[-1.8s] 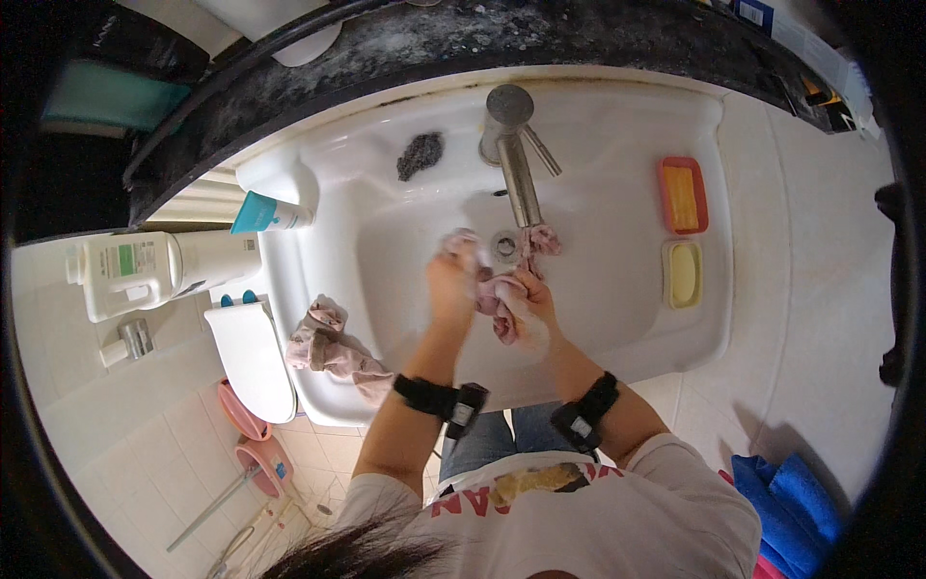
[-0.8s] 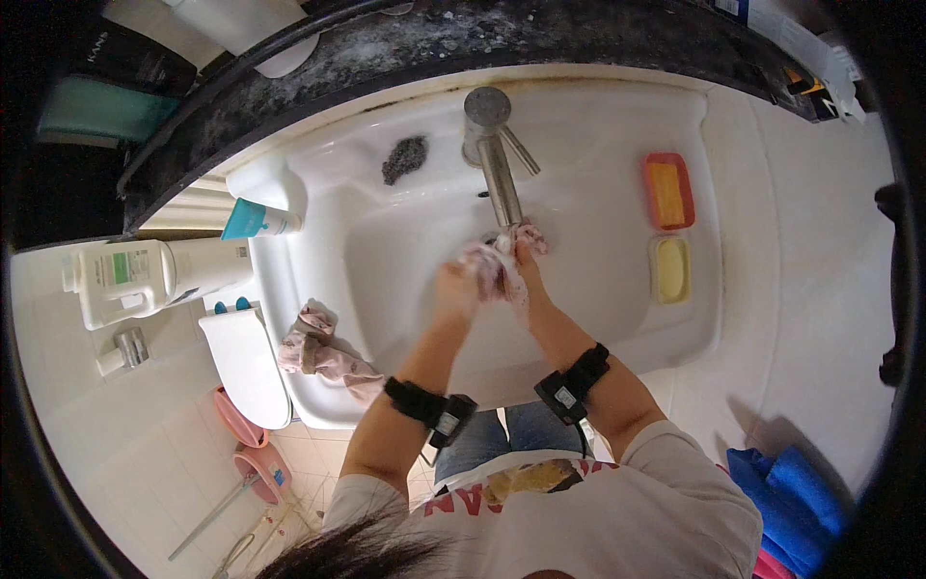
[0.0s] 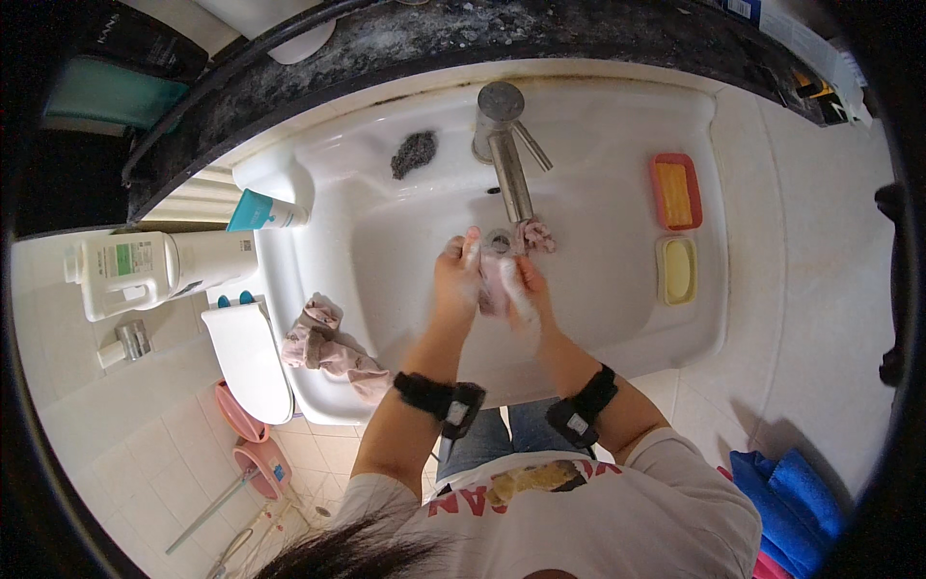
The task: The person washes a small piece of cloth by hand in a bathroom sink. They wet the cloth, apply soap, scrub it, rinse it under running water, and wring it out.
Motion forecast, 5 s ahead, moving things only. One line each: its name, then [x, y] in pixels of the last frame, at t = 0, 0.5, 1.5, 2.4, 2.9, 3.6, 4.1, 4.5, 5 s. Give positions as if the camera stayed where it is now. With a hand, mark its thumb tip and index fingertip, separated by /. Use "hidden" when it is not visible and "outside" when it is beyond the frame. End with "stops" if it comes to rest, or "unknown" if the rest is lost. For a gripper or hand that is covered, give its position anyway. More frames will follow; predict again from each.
small pink cloth: [495, 284] [507, 280] [458, 266] [521, 273] [468, 266] [506, 271] [487, 247] [513, 269] [445, 276]
left hand: [484, 242]/[490, 258] [515, 239]/[500, 283] [428, 230]/[443, 232] [515, 246]/[498, 276] [434, 262]/[451, 252] [522, 254]/[505, 268] [459, 248]/[468, 246] [514, 265]/[501, 281] [468, 280]/[446, 272]
right hand: [513, 255]/[504, 261] [518, 249]/[502, 245] [506, 265]/[498, 261] [529, 243]/[513, 242] [514, 278]/[516, 274] [533, 246]/[523, 246] [542, 241]/[535, 253] [523, 257]/[511, 262] [520, 269]/[533, 262]

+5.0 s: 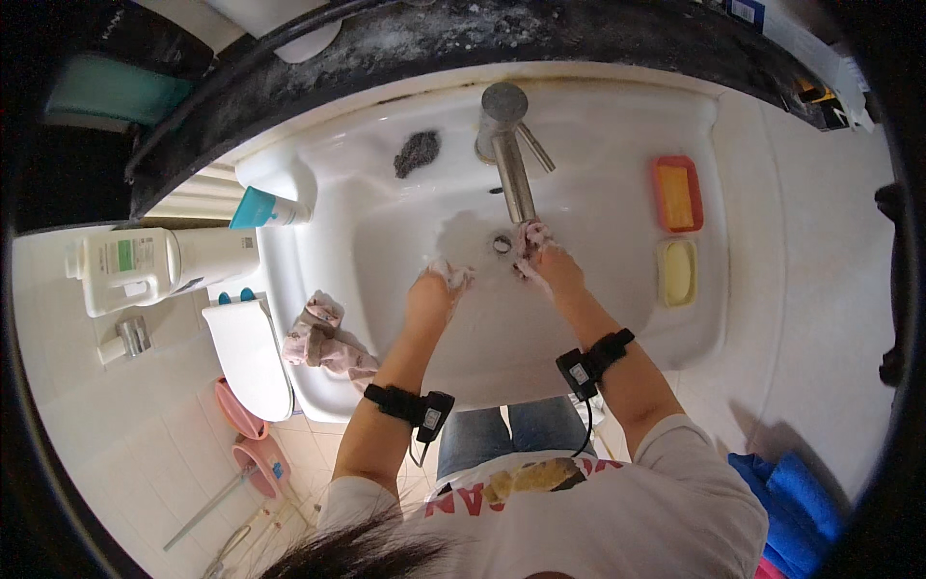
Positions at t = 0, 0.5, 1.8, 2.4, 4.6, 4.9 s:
small pink cloth: [447, 275] [434, 297] stops
small pink cloth: [532, 246] [499, 269] [529, 272] [505, 279] [505, 271] [499, 271]
left hand: [469, 280]/[448, 271] [501, 267]/[497, 262] [517, 253]/[502, 278] [508, 258]/[492, 281] [505, 250]/[501, 272] [484, 243]/[496, 256]
right hand: [521, 269]/[534, 262] [516, 261]/[514, 257] [519, 250]/[493, 245] [512, 258]/[505, 263] [523, 237]/[507, 250] [511, 261]/[512, 254]

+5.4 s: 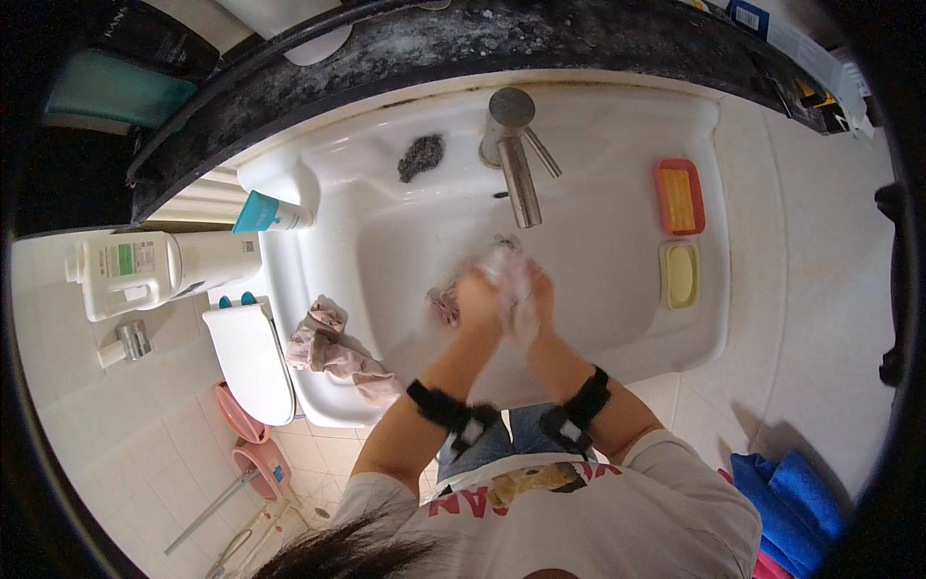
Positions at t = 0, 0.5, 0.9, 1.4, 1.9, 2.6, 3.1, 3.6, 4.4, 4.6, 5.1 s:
small pink cloth: [509, 276] [503, 276] [469, 272] [521, 272] [515, 277] [466, 271] [517, 277] [514, 275] [554, 267] [518, 269] [515, 267]
left hand: [505, 256]/[496, 277] [502, 244]/[504, 271] [417, 234]/[442, 240] [526, 261]/[501, 273] [515, 263]/[503, 273] [428, 242]/[437, 242] [525, 265]/[508, 276] [512, 251]/[507, 264] [536, 269]/[528, 266] [518, 257]/[521, 269] [501, 268]/[509, 272]
right hand: [504, 265]/[502, 270] [517, 240]/[508, 258] [502, 272]/[497, 274] [545, 251]/[523, 245] [529, 244]/[515, 248] [520, 285]/[523, 284] [545, 250]/[522, 253] [540, 249]/[524, 257] [561, 237]/[538, 242] [536, 218]/[546, 208] [545, 166]/[548, 161]

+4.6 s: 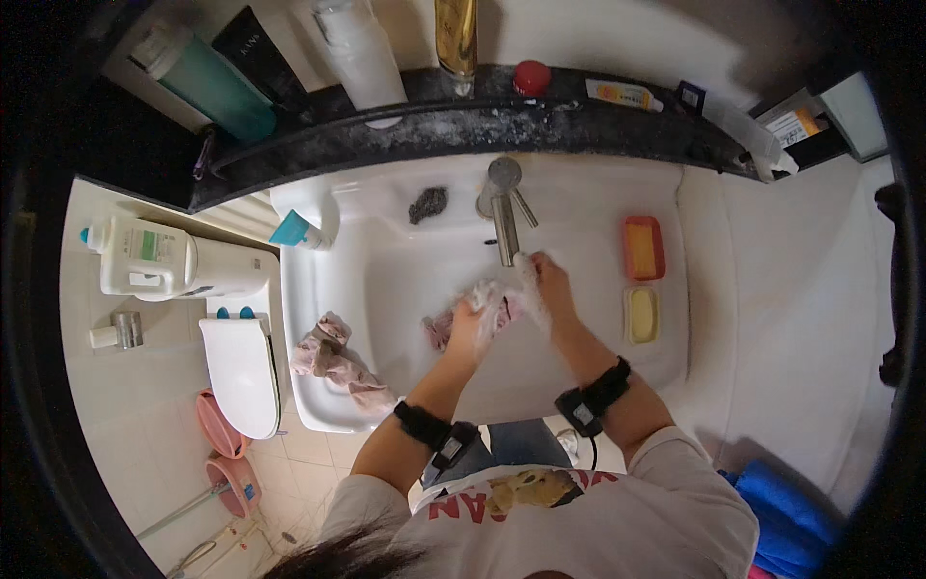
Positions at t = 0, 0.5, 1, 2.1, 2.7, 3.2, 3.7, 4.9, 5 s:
small pink cloth: [438, 329] [438, 329] [438, 329] [451, 321] hidden hidden [495, 280] [505, 289] [490, 284]
small pink cloth: [501, 301] [498, 298] [492, 298] [472, 302] hidden hidden [500, 282] [507, 292] [492, 287]
left hand: [501, 290]/[503, 302] [487, 296]/[493, 302] [472, 295]/[482, 302] [469, 325]/[468, 323] [508, 254]/[519, 260] [518, 261]/[515, 262] [502, 276]/[487, 270] [504, 284]/[483, 272] [497, 281]/[480, 274]
right hand: [517, 260]/[527, 253] [527, 219]/[531, 216] [528, 214]/[533, 223] [462, 260]/[469, 273] [493, 279]/[497, 257] [517, 260]/[517, 251] [524, 256]/[498, 263] [513, 264]/[497, 266] [503, 268]/[492, 277]

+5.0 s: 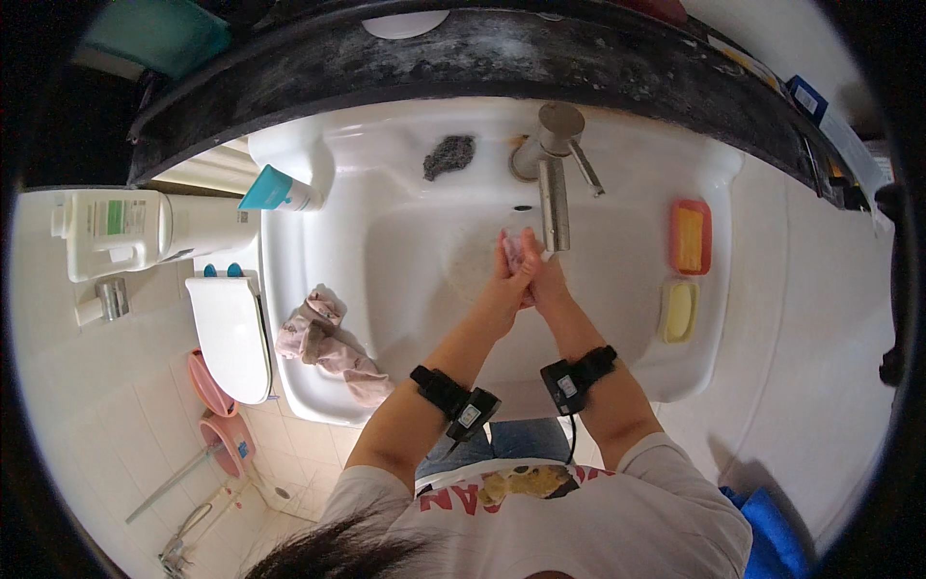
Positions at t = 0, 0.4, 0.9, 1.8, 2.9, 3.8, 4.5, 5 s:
small pink cloth: [515, 256] [443, 284] [460, 292] [520, 257] [512, 255] [457, 298] [419, 308] [464, 273]
small pink cloth: [517, 259] [446, 287] [463, 295] [523, 260] [516, 258] [459, 299] [422, 311] [469, 276]
left hand: [526, 257]/[504, 242] [440, 279]/[441, 275] [455, 283]/[460, 276] [506, 222]/[529, 235] [493, 233]/[517, 222] [443, 259]/[451, 270] [411, 289]/[413, 286] [462, 260]/[462, 254]
right hand: [531, 238]/[515, 245] [512, 269]/[518, 260] [533, 248]/[521, 253] [600, 244]/[579, 239] [560, 259]/[540, 250] [538, 227]/[513, 223] [541, 262]/[524, 271] [551, 244]/[533, 240]

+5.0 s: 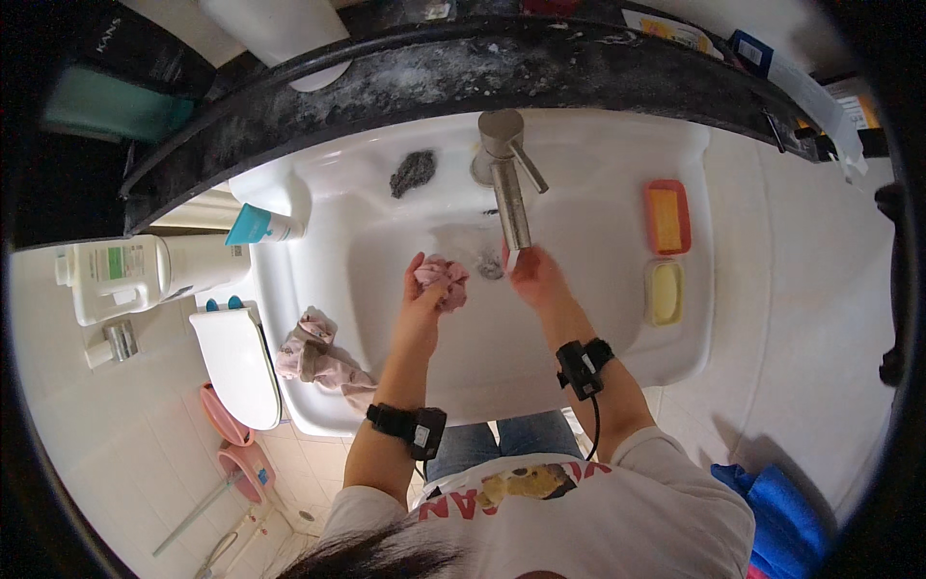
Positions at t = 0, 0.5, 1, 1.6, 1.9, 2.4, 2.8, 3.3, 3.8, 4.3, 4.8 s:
small pink cloth: [443, 281] [473, 267] [500, 255] [494, 274] [478, 265] [488, 267] [498, 273] [502, 253] [504, 272] stops
small pink cloth: [447, 284] [476, 270] [501, 258] [495, 277] [511, 261] [494, 272] [504, 277] [510, 261] [509, 278] stops
left hand: [438, 269]/[438, 264] [544, 252]/[534, 235] [508, 257]/[476, 225] [495, 275]/[495, 261] [452, 271]/[454, 273] [482, 269]/[480, 260] [474, 243]/[498, 248] [496, 232]/[491, 235] [487, 248]/[489, 256] [481, 251]/[489, 246] [500, 228]/[514, 246]
right hand: [528, 243]/[510, 242] [547, 238]/[519, 228] [518, 236]/[498, 232] [512, 236]/[498, 249] [547, 243]/[538, 247] [505, 265]/[506, 265] [520, 246]/[506, 247] [519, 254]/[520, 258] [522, 233]/[519, 241] [529, 244]/[509, 244] [519, 243]/[513, 250]

